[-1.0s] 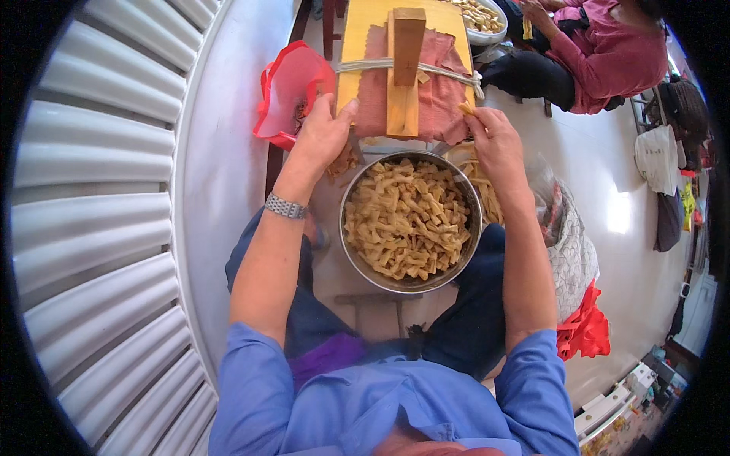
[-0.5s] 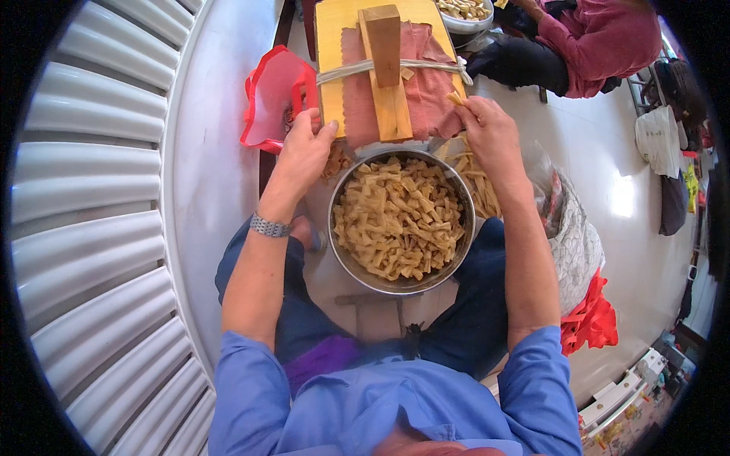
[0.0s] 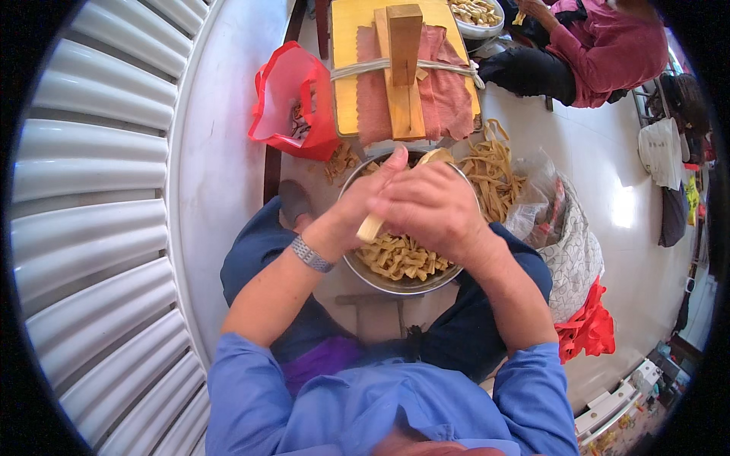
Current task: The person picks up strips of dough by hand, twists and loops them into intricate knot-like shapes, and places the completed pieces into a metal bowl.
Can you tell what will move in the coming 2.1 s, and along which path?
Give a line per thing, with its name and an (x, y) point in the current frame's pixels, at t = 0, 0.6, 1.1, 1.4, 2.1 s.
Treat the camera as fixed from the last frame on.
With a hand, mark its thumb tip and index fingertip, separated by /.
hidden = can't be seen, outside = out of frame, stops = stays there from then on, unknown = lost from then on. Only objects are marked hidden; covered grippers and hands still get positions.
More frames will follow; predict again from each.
pale yellow dough strip: (401, 189) (420, 187) (412, 191) (415, 171) (401, 169)
left hand: (400, 158)/(424, 180) (419, 214)/(422, 214) (398, 186)/(407, 176) (401, 175)/(411, 154) (407, 173)/(413, 148)
right hand: (394, 220)/(376, 204) (421, 175)/(421, 166) (416, 171)/(408, 190) (407, 179)/(415, 174) (417, 161)/(400, 177)

